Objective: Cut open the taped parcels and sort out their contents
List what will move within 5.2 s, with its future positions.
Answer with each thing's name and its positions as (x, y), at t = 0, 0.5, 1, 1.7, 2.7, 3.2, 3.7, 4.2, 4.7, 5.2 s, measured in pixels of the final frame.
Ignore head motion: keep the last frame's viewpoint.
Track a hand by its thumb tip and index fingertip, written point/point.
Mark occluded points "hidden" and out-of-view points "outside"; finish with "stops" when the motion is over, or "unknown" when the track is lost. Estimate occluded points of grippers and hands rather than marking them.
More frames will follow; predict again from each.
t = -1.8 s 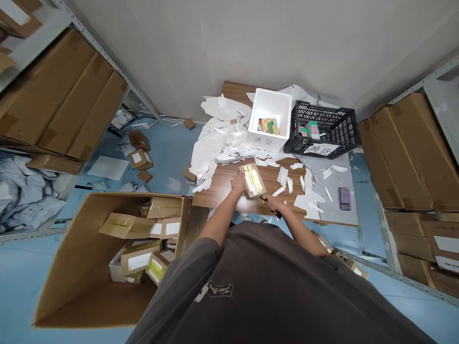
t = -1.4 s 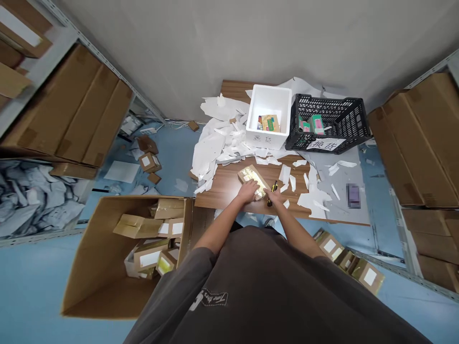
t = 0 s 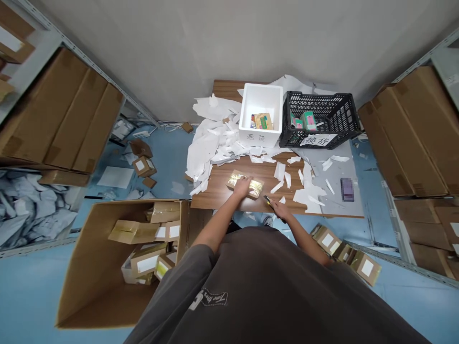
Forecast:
yellow and black utility knife: (265, 199) (265, 197) (263, 198) (287, 196) (265, 196) (261, 172) (261, 180) (260, 188) (259, 192) (265, 200)
left hand: (253, 192)/(253, 176) (252, 188)/(251, 176) (251, 188)/(251, 178) (250, 186)/(250, 177) (251, 187)/(249, 177) (240, 195)/(243, 184) (243, 193)/(247, 188) (245, 196)/(247, 183) (246, 197)/(247, 180) (247, 189)/(246, 172)

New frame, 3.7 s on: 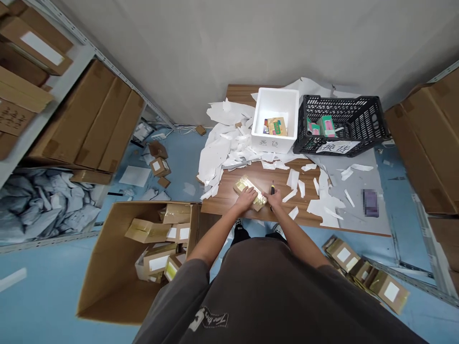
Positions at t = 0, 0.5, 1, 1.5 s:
yellow and black utility knife: (273, 188) (271, 197) (271, 202) (277, 210)
left hand: (253, 200)/(258, 195) (255, 203)/(258, 189) (257, 204)/(258, 187) (258, 196)/(258, 178)

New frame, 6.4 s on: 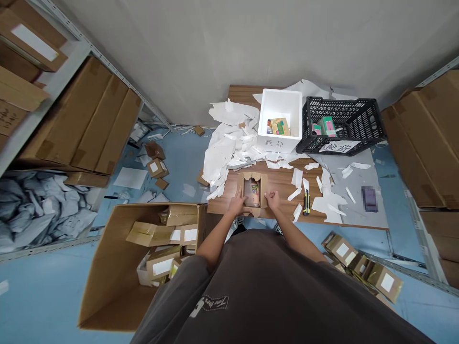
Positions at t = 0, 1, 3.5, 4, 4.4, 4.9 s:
small taped cardboard parcel: (252, 192) (238, 188) (231, 187) stops
small orange printed product box: hidden hidden (273, 196) (273, 195) (275, 193) (280, 180)
white wrapping sheet: (251, 192) (240, 190) (283, 199) (275, 194) stops
left hand: (250, 213)/(248, 200) (238, 207)/(236, 207) (259, 199)/(262, 198) (268, 199)/(268, 195) (273, 196)/(271, 188) (274, 187)/(270, 176)
right hand: (265, 193)/(269, 194) (234, 190)/(230, 183) unknown

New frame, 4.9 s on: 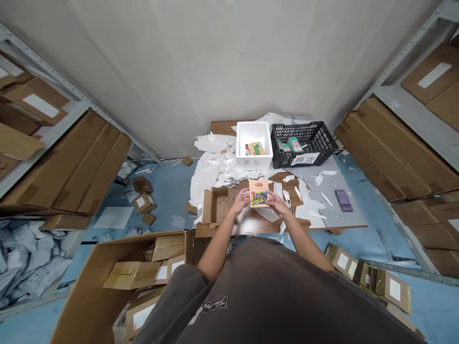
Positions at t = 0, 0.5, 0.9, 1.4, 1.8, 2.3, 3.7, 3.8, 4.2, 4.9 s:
small orange printed product box: (258, 192) (254, 187) (260, 190) (257, 189) (254, 187) (254, 164) (256, 147) stops
left hand: (254, 199)/(250, 190) (258, 198)/(256, 188) (255, 199)/(251, 188) (255, 200)/(251, 185) (242, 195)/(241, 183) (243, 165)/(242, 158) (248, 177)/(245, 171) (249, 182)/(247, 176) (260, 202)/(257, 193) (260, 213)/(260, 212)
right hand: (265, 202)/(265, 194) (258, 204)/(259, 190) (265, 201)/(268, 190) (265, 200)/(267, 187) (256, 197)/(260, 187) (254, 164)/(258, 158) (257, 174)/(262, 171) (259, 179)/(263, 175) (266, 207)/(268, 201) (258, 210)/(261, 210)

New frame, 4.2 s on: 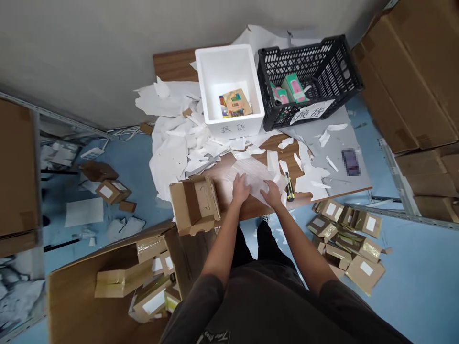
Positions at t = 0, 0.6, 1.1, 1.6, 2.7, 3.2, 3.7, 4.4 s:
small taped cardboard parcel: (195, 204) (195, 204) (203, 202) (217, 194) (373, 235) (375, 230) (375, 230) hidden
white wrapping sheet: (256, 182) (250, 190) (213, 188) (221, 195) (385, 240) hidden hidden hidden
left hand: (251, 185)/(246, 173) (255, 205)/(255, 203) (198, 227)/(197, 222) (201, 229)/(203, 227) (423, 276)/(440, 279) (417, 269)/(439, 267) (354, 228)/(368, 214) (177, 313)/(152, 312)
right hand: (260, 190)/(261, 180) (251, 202)/(255, 199) (186, 208)/(193, 207) (200, 225)/(203, 218) (411, 282)/(422, 284) (436, 287)/(443, 281) (377, 229)/(384, 216) (195, 285)/(178, 272)

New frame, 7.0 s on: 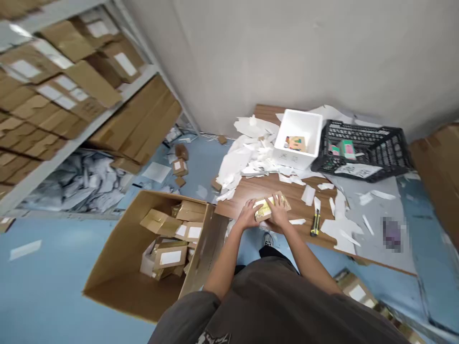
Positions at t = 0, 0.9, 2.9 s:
taped parcel with yellow label: (268, 207) (279, 197) (289, 202)
left hand: (257, 224)/(263, 206) (275, 222)/(277, 203) (279, 213)/(281, 198)
right hand: (270, 216)/(266, 199) (278, 210)/(287, 199) unknown

